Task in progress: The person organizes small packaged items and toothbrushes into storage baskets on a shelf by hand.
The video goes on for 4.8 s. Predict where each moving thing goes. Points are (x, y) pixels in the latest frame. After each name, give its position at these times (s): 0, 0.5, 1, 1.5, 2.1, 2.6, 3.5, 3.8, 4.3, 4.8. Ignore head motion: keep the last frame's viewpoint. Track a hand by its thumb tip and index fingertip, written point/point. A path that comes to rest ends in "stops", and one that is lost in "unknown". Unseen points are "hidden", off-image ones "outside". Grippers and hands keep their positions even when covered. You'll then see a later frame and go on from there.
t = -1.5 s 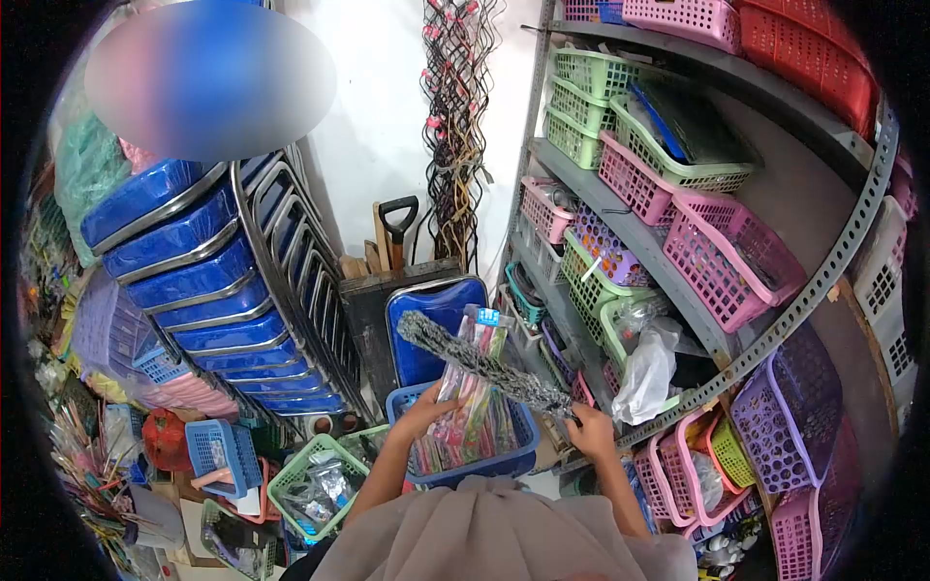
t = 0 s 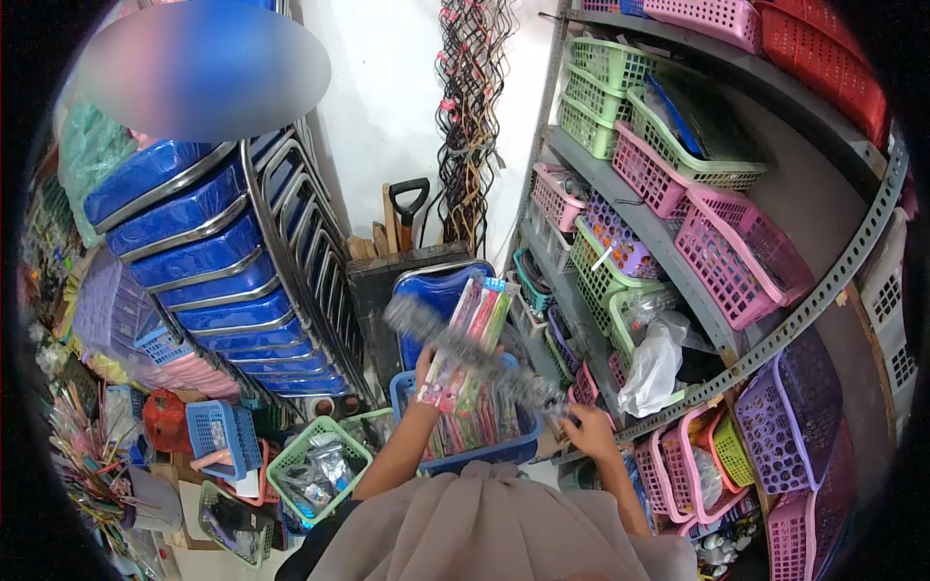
gray fluffy duster: (477, 360) (467, 377) (479, 357) (457, 388) (461, 397) (538, 324) (522, 342) (515, 353) (497, 374) (536, 356)
bunch of toothbrush packs (pink, red, blue): (465, 343) (471, 339) (463, 339) (459, 335) (463, 334) (487, 356) (456, 369) (463, 363) (464, 365) (464, 374)
left hand: (439, 337)/(476, 329) (450, 342)/(484, 331) (437, 333)/(474, 320) (436, 332)/(468, 319) (454, 335)/(480, 326) (478, 359)/(482, 345) (442, 355)/(464, 353) (442, 357)/(460, 356) (443, 373)/(454, 365) (451, 365)/(475, 365)
right hand: (557, 420)/(567, 413) (557, 428)/(565, 417) (555, 428)/(564, 421) (545, 437)/(554, 429) (558, 441)/(563, 426) (580, 412)/(589, 411) (579, 417)/(590, 409) (581, 427)/(588, 417) (576, 432)/(588, 429) (580, 438)/(590, 432)

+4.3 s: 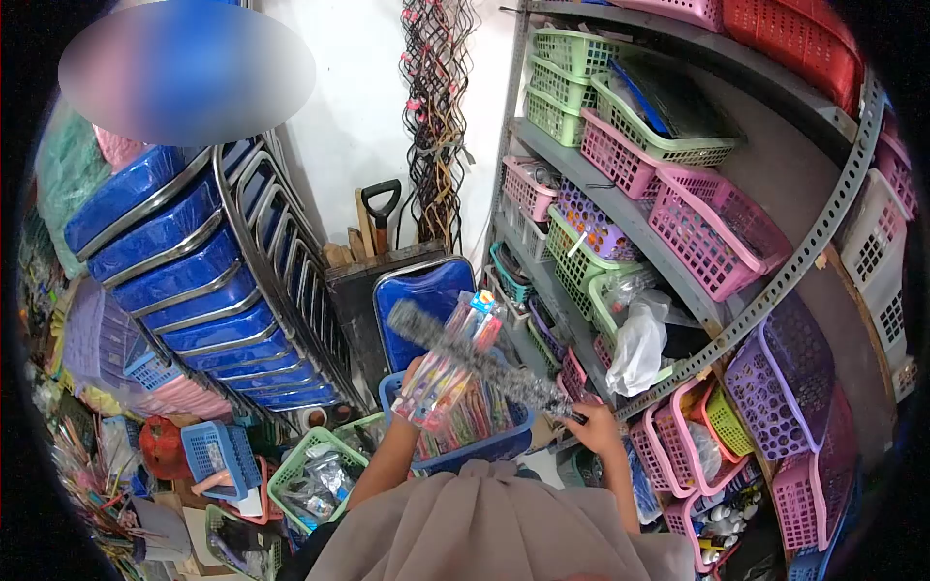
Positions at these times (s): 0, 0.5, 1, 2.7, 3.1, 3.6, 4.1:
gray fluffy duster: (482, 366) (518, 345) (461, 375) (441, 388) (452, 370) (426, 406) (440, 360)
bunch of toothbrush packs (pink, red, blue): (449, 360) (450, 369) (438, 361) (442, 344) (433, 346) (421, 352) (404, 374)
left hand: (429, 370)/(440, 360) (437, 360)/(460, 359) (414, 359)/(439, 356) (419, 336)/(450, 321) (408, 339)/(437, 326) (401, 348)/(429, 333) (388, 360)/(404, 342)
right hand: (567, 416)/(579, 412) (571, 421)/(581, 415) (548, 421)/(561, 417) (534, 428)/(544, 421) (534, 430)/(541, 423) (522, 437)/(529, 426) (510, 425)/(521, 422)

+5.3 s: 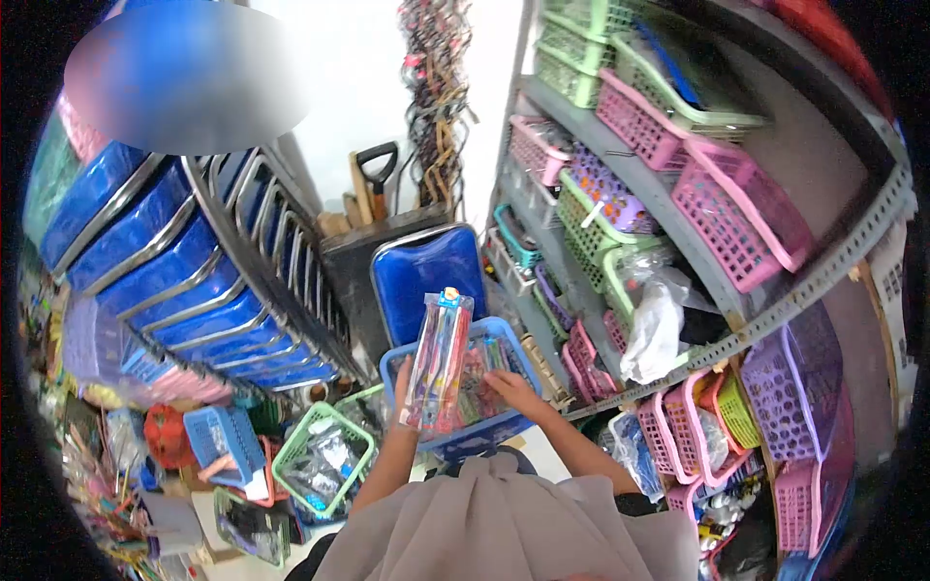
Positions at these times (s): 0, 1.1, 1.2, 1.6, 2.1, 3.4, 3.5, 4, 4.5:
bunch of toothbrush packs (pink, red, blue): (437, 360) (690, 245) (750, 183) (788, 151) (772, 174) (764, 205) stops
left hand: (407, 356)/(440, 350) (612, 309)/(625, 299) (623, 302)/(636, 291) (706, 280)/(720, 263) (744, 224)/(752, 192) (733, 222)/(747, 192) (732, 225)/(744, 192) (583, 263)/(583, 228) (466, 382)/(465, 366)
right hand: (485, 379)/(483, 385) (708, 283)/(715, 271) (761, 226)/(774, 217) (796, 161)/(805, 164) (785, 179)/(788, 172) (751, 161)/(752, 163) (740, 148)/(743, 151) (550, 235)/(561, 228) (491, 377)/(499, 375)

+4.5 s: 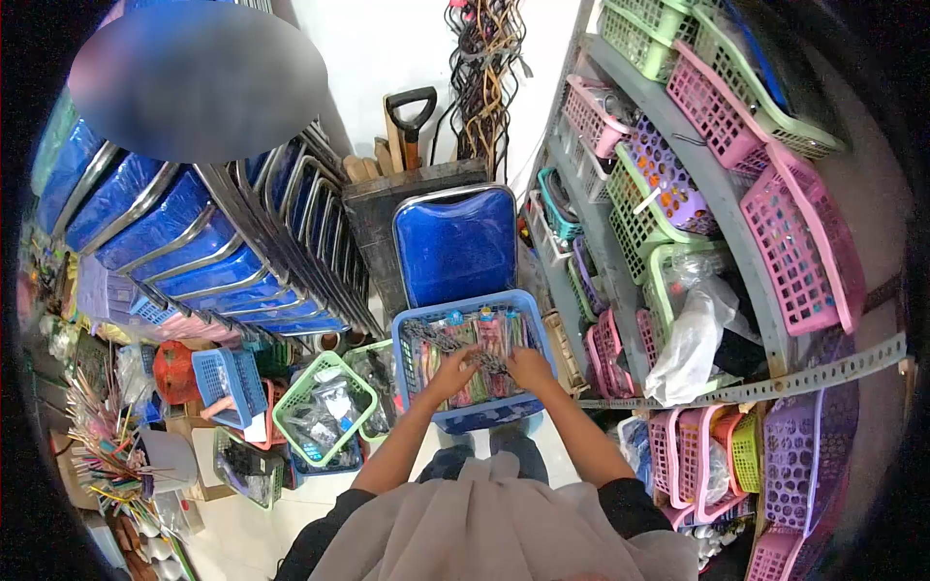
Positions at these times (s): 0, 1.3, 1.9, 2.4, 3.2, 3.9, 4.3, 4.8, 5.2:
gray fluffy duster: (453, 349) (488, 323) (499, 324) (498, 348) (560, 295) (517, 333) (531, 309) (498, 334) (511, 312)
bunch of toothbrush packs (green, pink, blue): hidden (456, 352) (439, 348) (482, 319) (496, 352) (505, 326) (494, 327) (483, 313) (483, 311)
left hand: (478, 365)/(479, 346) (473, 382)/(460, 381) (443, 385)/(428, 368) (470, 389)/(462, 349) (480, 405)/(484, 362) (483, 392)/(487, 345) (469, 396)/(476, 345) (426, 327)/(453, 330) (438, 322)/(461, 326)
right hand: (506, 362)/(514, 361) (524, 381)/(532, 376) (526, 395)/(535, 391) (580, 399)/(591, 393) (610, 403)/(620, 392) (607, 407)/(614, 397) (595, 404)/(603, 394) (586, 411)/(598, 403) (583, 409)/(593, 401)

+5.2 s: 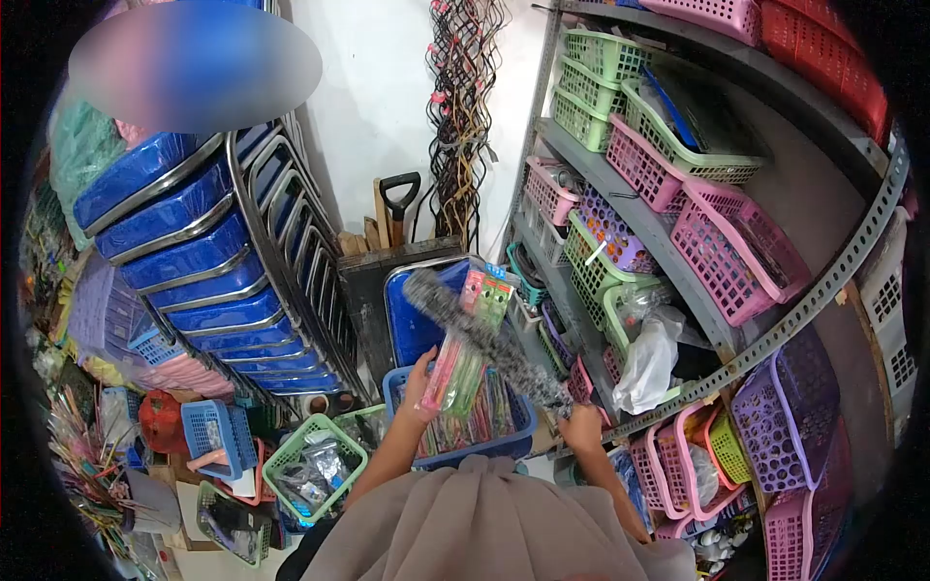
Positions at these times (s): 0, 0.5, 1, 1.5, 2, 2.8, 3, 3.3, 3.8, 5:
gray fluffy duster: (488, 343) (480, 351) (456, 391) (450, 381) (459, 379) (529, 326) (505, 350) (497, 368) (534, 333) (509, 344)
bunch of toothbrush packs (green, pink, blue): (466, 341) (466, 341) (466, 339) (462, 335) (468, 336) (480, 356) (492, 358) (491, 359) (489, 363) (466, 365)
left hand: (431, 351)/(449, 354) (428, 351)/(448, 353) (427, 359)/(440, 351) (429, 357)/(456, 350) (443, 347)/(475, 342) (481, 374)/(479, 349) (487, 384)/(487, 356) (485, 388)/(486, 360) (489, 388)/(492, 364) (421, 349)/(463, 358)
right hand: (559, 423)/(567, 415) (555, 420)/(564, 413) (548, 433)/(553, 423) (543, 434)/(551, 424) (546, 437)/(551, 427) (574, 407)/(581, 403) (587, 407)/(595, 403) (584, 415)/(592, 406) (586, 419)/(596, 412) (572, 426)/(579, 421)

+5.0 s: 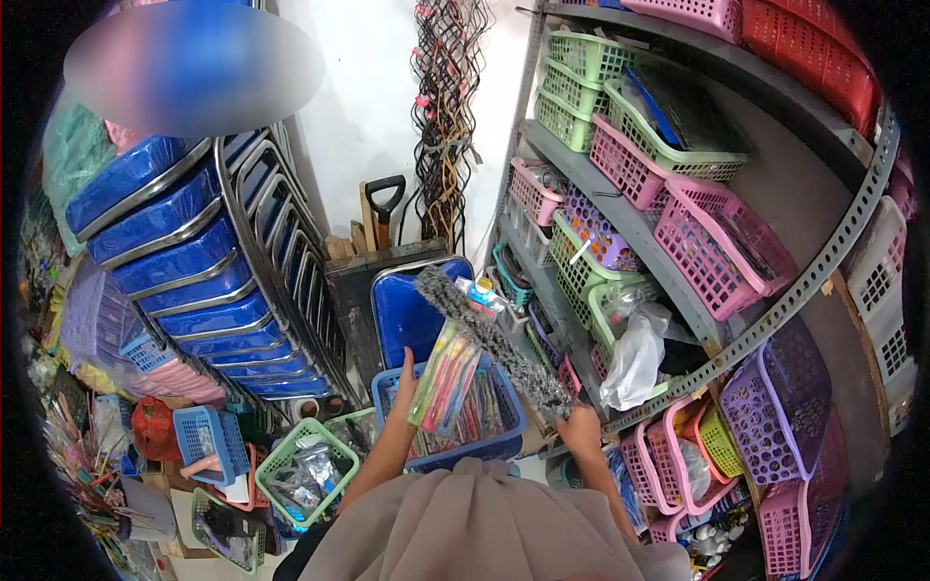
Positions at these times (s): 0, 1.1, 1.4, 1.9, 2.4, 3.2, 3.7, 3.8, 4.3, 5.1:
gray fluffy duster: (494, 343) (445, 391) (444, 392) (433, 399) (454, 393) (443, 394) (455, 383) (455, 383) (455, 383) hidden
bunch of toothbrush packs (green, pink, blue): (452, 365) (446, 347) (437, 345) (428, 349) (380, 391) (396, 387) (537, 346) (566, 340) (766, 181) (739, 213)
left hand: (407, 349)/(448, 358) (400, 346)/(459, 343) (407, 343)/(447, 334) (404, 351)/(440, 342) (358, 390)/(380, 381) (389, 397)/(401, 393) (531, 373)/(535, 359) (556, 367)/(561, 354) (685, 278)/(702, 251) (713, 250)/(724, 222)
right hand: (559, 424)/(567, 418) (535, 432)/(545, 421) (533, 435)/(543, 428) (521, 438)/(531, 434) (493, 436)/(503, 435) (467, 411)/(470, 409) (535, 386)/(533, 369) (563, 382)/(562, 363) (761, 228)/(780, 221) (752, 220)/(761, 222)

